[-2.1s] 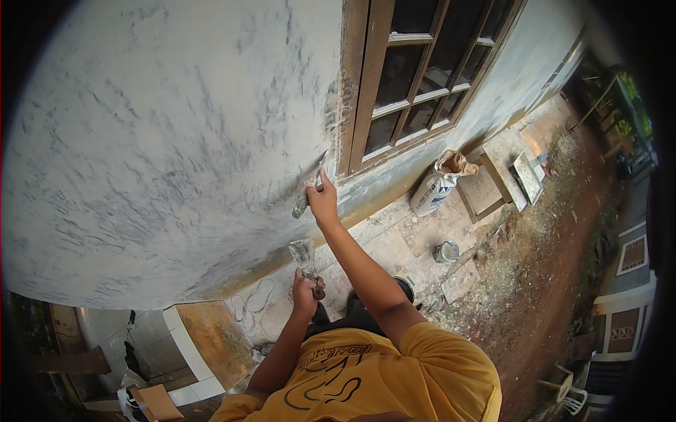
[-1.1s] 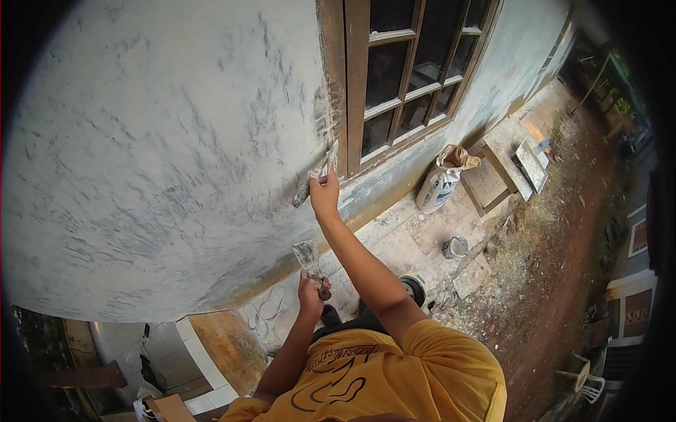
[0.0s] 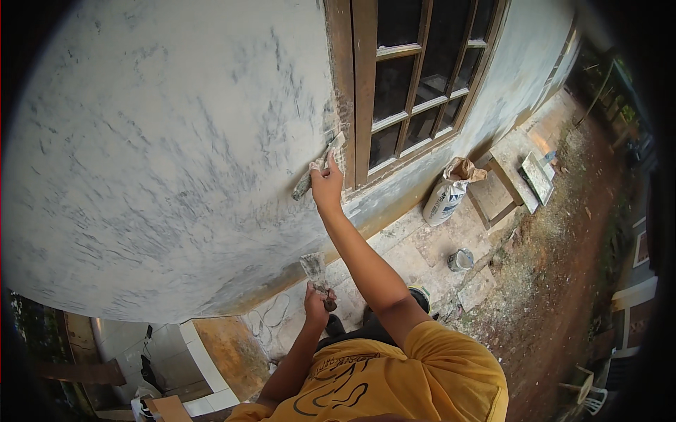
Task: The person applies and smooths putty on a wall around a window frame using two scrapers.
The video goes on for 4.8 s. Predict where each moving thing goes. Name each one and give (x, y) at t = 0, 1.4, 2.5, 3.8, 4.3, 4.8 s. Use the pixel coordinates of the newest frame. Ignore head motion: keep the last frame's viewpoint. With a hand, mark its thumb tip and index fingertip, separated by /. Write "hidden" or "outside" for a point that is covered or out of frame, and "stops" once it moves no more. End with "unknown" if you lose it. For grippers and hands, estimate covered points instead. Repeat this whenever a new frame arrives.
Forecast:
narrow putty scraper with grey-green handle: (319, 165) (328, 157) (326, 146) (358, 219) (380, 257) (381, 256)
wide putty scraper with brown handle: (319, 281) (332, 274) (328, 271) (316, 262) (356, 277) (349, 271)
left hand: (323, 296)/(320, 280) (335, 289)/(334, 271) (332, 286)/(329, 272) (321, 280)/(320, 262) (353, 288)/(360, 272) (346, 286)/(352, 269)
right hand: (312, 169)/(330, 152) (316, 164)/(330, 145) (319, 150)/(335, 133) (359, 237)/(351, 214) (381, 269)/(377, 254) (388, 268)/(385, 252)

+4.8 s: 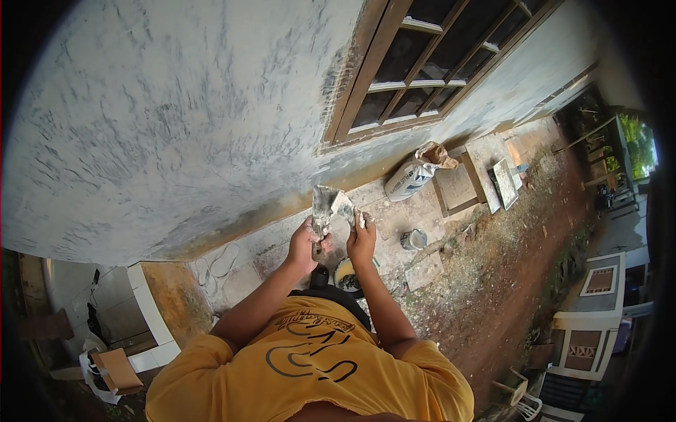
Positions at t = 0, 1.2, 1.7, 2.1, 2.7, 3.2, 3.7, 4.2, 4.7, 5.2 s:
narrow putty scraper with grey-green handle: (351, 214) (356, 211) (353, 200) (395, 218) (385, 251) (386, 219) (381, 227) (380, 234) (342, 240) (356, 217)
wide putty scraper with brown handle: (320, 222) (322, 206) (328, 207) (343, 204) (372, 213) (364, 225) (344, 219) (328, 214) (318, 205) (325, 212)
left hand: (315, 237)/(323, 221) (317, 222)/(325, 207) (321, 218)/(329, 202) (334, 220)/(344, 204) (365, 234)/(373, 207) (357, 239)/(367, 222) (339, 235)/(347, 218) (324, 233)/(332, 213) (318, 231)/(320, 200) (325, 229)/(331, 208)
right hand: (355, 228)/(356, 211) (361, 223)/(351, 209) (363, 226)/(356, 204) (391, 237)/(393, 219) (395, 264)/(384, 247) (401, 239)/(391, 222) (387, 246)/(384, 228) (382, 247)/(386, 226) (356, 249)/(337, 239) (369, 225)/(352, 214)

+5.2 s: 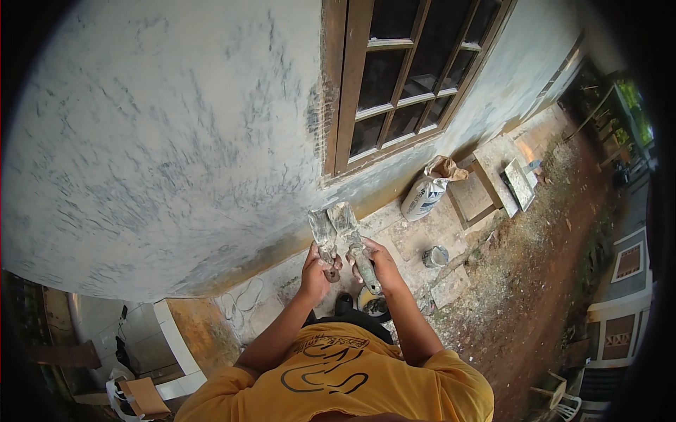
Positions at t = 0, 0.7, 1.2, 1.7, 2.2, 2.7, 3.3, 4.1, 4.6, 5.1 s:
narrow putty scraper with grey-green handle: (355, 246) (341, 223) (310, 204) (298, 185) (301, 185) (309, 180) (314, 178) (302, 192) (308, 192) (311, 193)
wide putty scraper with brown handle: (325, 244) (292, 238) (270, 237) (264, 238) (270, 237) (273, 239) (278, 242) stops
left hand: (327, 260)/(331, 239) (291, 251)/(293, 239) (268, 249)/(272, 238) (263, 251)/(267, 238) (267, 249)/(273, 237) (271, 255)/(276, 237) (276, 258)/(281, 240) stops
right hand: (368, 253)/(351, 243) (350, 229)/(336, 214) (309, 200)/(321, 185) (293, 186)/(308, 176) (297, 187)/(309, 176) (301, 183)/(314, 172) (308, 181)/(319, 169) (299, 197)/(310, 183) stops

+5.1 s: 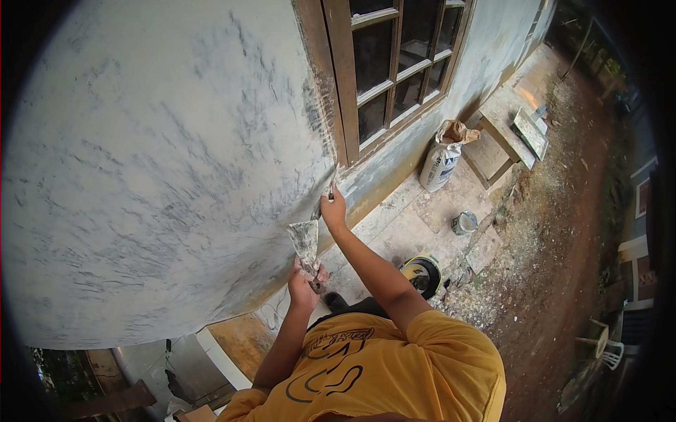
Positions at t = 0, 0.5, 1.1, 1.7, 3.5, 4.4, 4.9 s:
narrow putty scraper with grey-green handle: (330, 191) (326, 213) (364, 273) (363, 267) (376, 267) (385, 192) (359, 165)
wide putty scraper with brown handle: (307, 256) (314, 256) (333, 244) (338, 249) (340, 251) (354, 255) (357, 263)
left hand: (312, 271)/(312, 255) (319, 271)/(319, 254) (337, 264)/(333, 239) (339, 266)/(335, 244) (342, 266)/(337, 241) (356, 271)/(354, 252) (362, 278)/(358, 261)
right hand: (322, 195)/(330, 182) (330, 219)/(331, 204) (377, 276)/(360, 272) (371, 267)/(355, 264) (390, 273)/(370, 267) (392, 202)/(382, 193) (375, 167)/(359, 164)

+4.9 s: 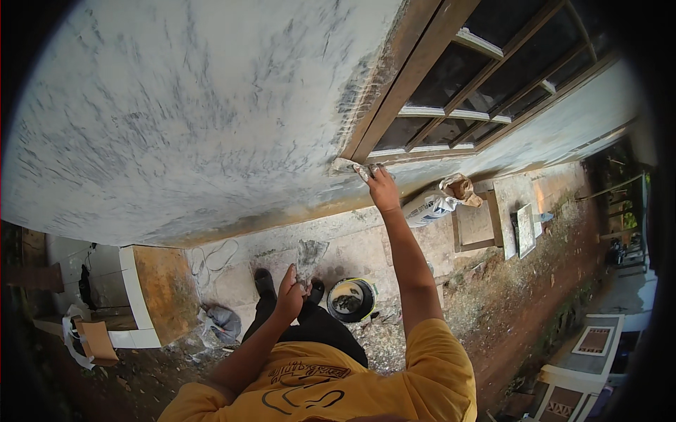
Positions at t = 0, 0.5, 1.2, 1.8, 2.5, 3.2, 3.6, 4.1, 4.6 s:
narrow putty scraper with grey-green handle: (359, 170) (369, 162) (361, 163) (361, 165) (311, 171) (310, 166) (310, 173) stops
wide putty scraper with brown handle: (304, 268) (303, 261) (301, 260) (289, 261) (272, 254) (270, 252) (285, 254) stops
left hand: (302, 286)/(307, 267) (299, 281)/(303, 262) (297, 279)/(301, 260) (285, 278)/(290, 263) (268, 273)/(276, 252) (265, 268)/(274, 249) (275, 271)/(286, 252) stops
right hand: (373, 181)/(359, 169) (379, 175)/(367, 162) (372, 176)/(361, 163) (373, 179)/(363, 165) (308, 167)/(319, 159) (312, 164)/(319, 159) (303, 169)/(318, 162) (305, 173)/(319, 165) (306, 176)/(319, 167)

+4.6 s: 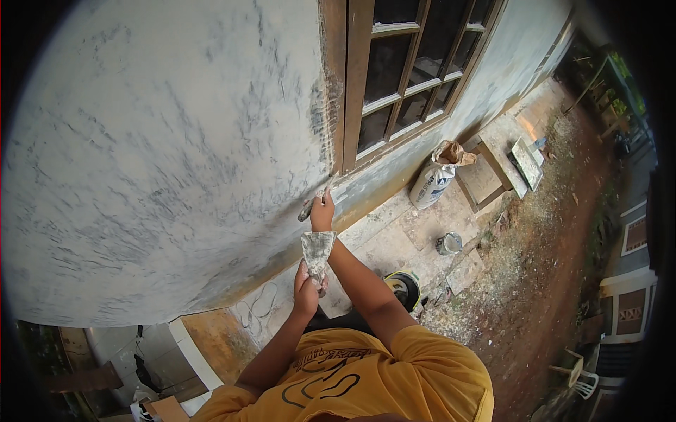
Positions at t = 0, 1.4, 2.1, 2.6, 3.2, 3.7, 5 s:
narrow putty scraper with grey-green handle: (318, 194) (354, 287) (350, 287) (354, 279) (363, 262) (363, 247) (362, 245)
wide putty scraper with brown handle: (317, 264) (325, 248) (324, 249) (330, 249) (336, 260) (332, 269) (330, 275)
left hand: (317, 283)/(320, 262) (328, 270)/(323, 244) (326, 271)/(324, 248) (331, 275)/(328, 248) (331, 278)/(332, 257) (328, 286)/(337, 266) (322, 276)/(336, 275)
right hand: (313, 197)/(322, 185) (366, 288)/(348, 284) (360, 285)/(347, 284) (368, 281)/(352, 278) (378, 268)/(361, 263) (380, 263)/(366, 251) (368, 246)/(370, 249)

